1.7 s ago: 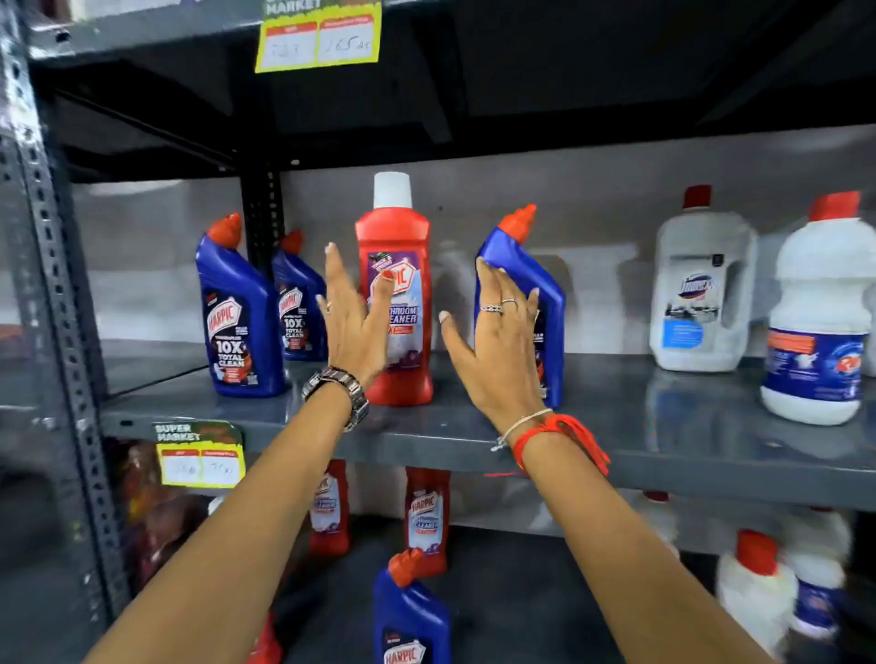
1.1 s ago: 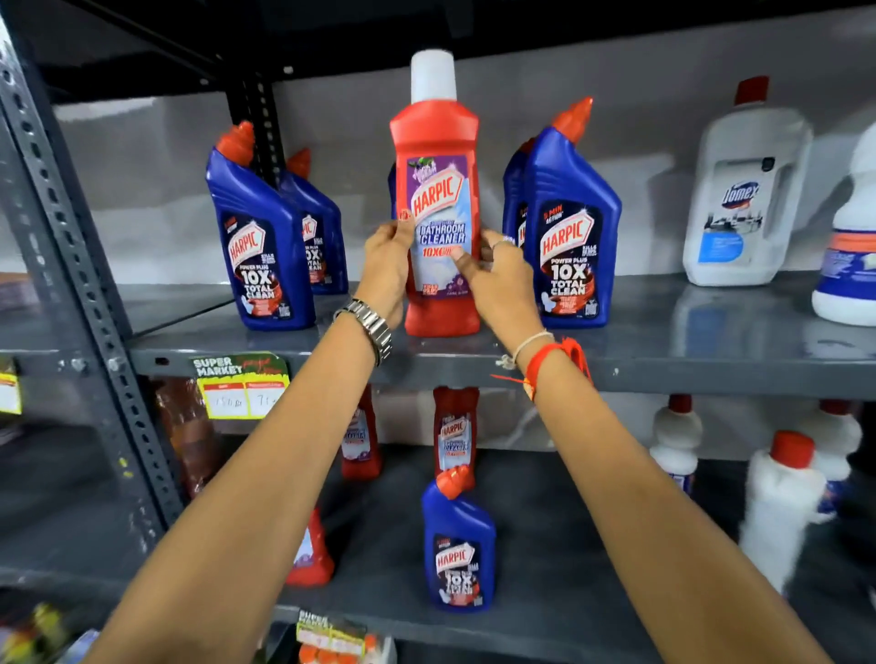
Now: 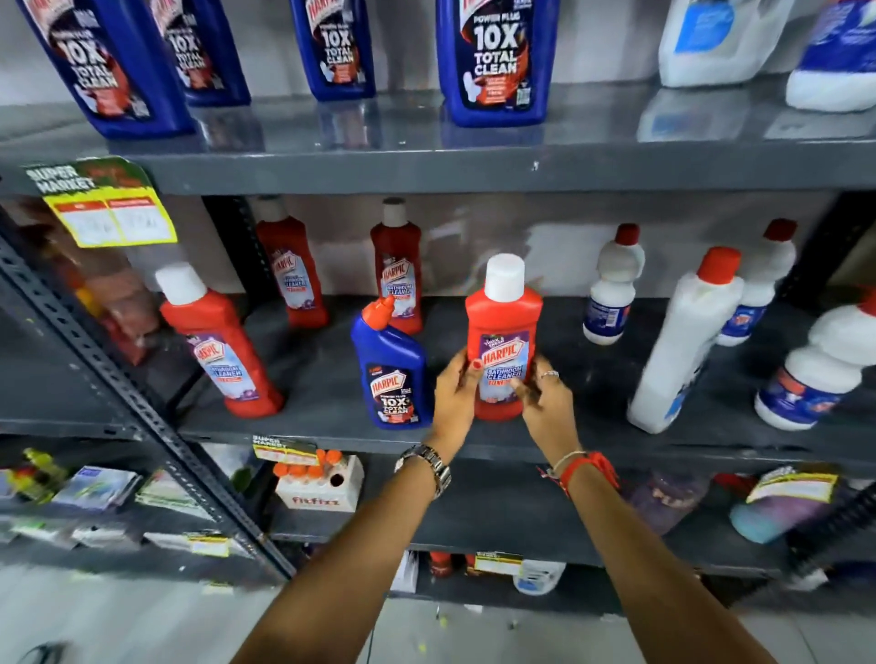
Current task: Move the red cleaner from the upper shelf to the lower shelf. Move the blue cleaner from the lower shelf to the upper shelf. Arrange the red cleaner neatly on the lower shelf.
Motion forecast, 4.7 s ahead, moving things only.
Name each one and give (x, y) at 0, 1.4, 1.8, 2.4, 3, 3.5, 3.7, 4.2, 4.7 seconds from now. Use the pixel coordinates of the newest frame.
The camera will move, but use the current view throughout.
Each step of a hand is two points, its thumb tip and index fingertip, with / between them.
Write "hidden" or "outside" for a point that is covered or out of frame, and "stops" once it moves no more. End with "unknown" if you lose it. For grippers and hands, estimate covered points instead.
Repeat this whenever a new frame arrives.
red Harpic bathroom cleaner bottle: (501, 342) (461, 369) (461, 369) (461, 369) (461, 369) (503, 352) (491, 351) (384, 350) (379, 341)
blue Harpic toilet cleaner bottle: (390, 370) (308, 303) outside outside stops
left hand: (478, 366)/(482, 355) (272, 343)/(237, 308) outside (262, 5)/(265, 2) (259, 148)/(247, 115) (482, 375)/(471, 350) (469, 376)/(470, 365) (362, 376)/(372, 366) (270, 251)/(223, 202)
right hand: (512, 381)/(518, 356) (348, 366)/(365, 316) (275, 59)/outside (345, 56)/(359, 20) (428, 186)/(402, 151) (525, 399)/(528, 375) (504, 401)/(505, 382) (406, 397)/(411, 380) (382, 266)/(384, 235)

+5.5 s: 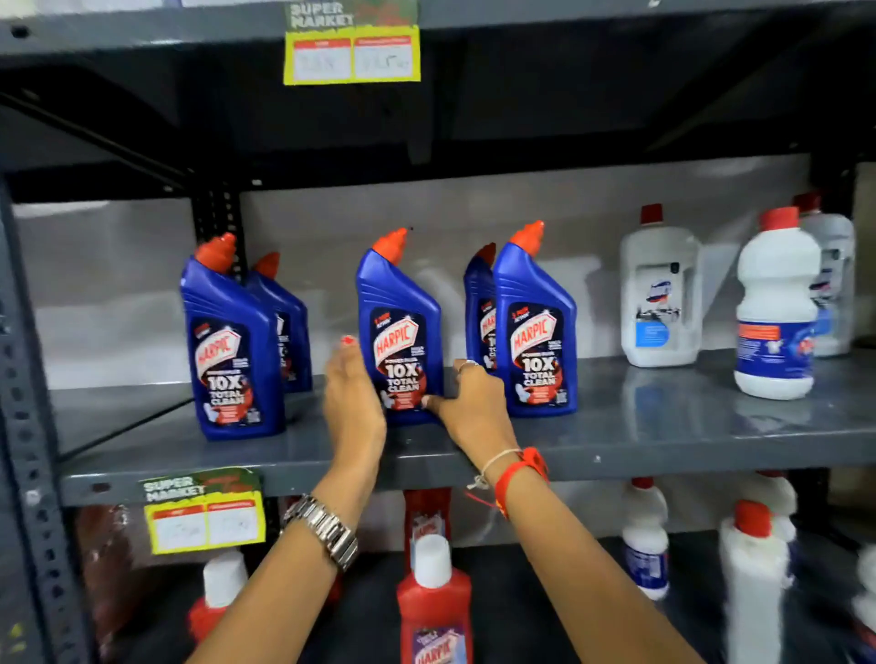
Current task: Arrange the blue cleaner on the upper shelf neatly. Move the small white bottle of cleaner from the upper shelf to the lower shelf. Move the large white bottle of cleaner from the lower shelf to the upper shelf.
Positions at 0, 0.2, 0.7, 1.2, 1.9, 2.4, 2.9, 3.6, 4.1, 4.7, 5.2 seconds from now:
blue Harpic toilet cleaner bottle: (400, 333) (349, 344) stops
small white bottle with red cap: (776, 307) (776, 307) (776, 307) (796, 301) (866, 439) (671, 645) (635, 632) stops
large white Domex bottle: (753, 589) (753, 589) (753, 589) (753, 589) (753, 589) (753, 589) (753, 589) (744, 608) (868, 586) (872, 272) (752, 289)
left hand: (349, 337)/(369, 343) (394, 336)/(381, 319) (698, 328)/(716, 326) (824, 329)/(760, 309) outside/(799, 438) outside/(647, 640) outside/(603, 630) (769, 652)/(734, 619) outside/(833, 584) outside/(860, 267) (770, 278)/(761, 281)
right hand: (421, 399)/(445, 383) (499, 397)/(512, 366) (827, 369)/(848, 341) (778, 381)/(779, 346) outside/(848, 497) outside outside/(670, 651) (778, 640)/(748, 610) outside outside (810, 319)/(804, 308)

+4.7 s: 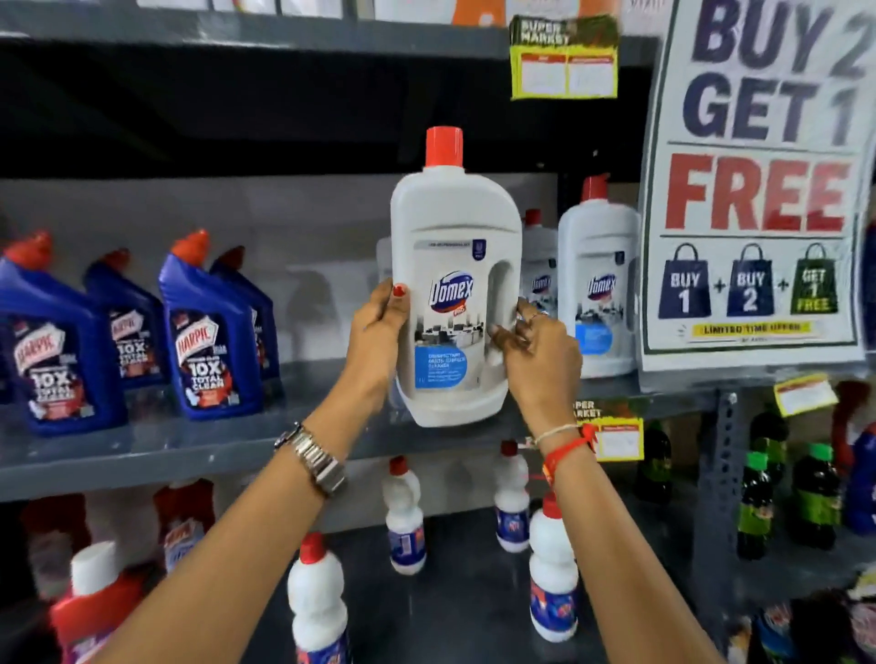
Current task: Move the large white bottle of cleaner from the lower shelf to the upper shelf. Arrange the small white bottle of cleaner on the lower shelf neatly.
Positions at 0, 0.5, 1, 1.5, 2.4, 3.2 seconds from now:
small white bottle with red cap: (319, 609) (319, 609) (319, 609) (319, 609) (321, 610) (433, 592)
large white Domex bottle: (454, 285) (425, 296) (430, 292) (438, 289) (445, 345) (445, 345)
left hand: (406, 286)/(424, 282) (391, 288)/(406, 290) (415, 375)/(400, 314) (419, 367)/(397, 325) (300, 637)/(300, 627) (416, 614)/(414, 601)
right hand: (494, 321)/(502, 317) (461, 323)/(464, 312) (446, 384)/(475, 325) (465, 372)/(490, 328) (347, 662)/(339, 611) (452, 653)/(453, 602)

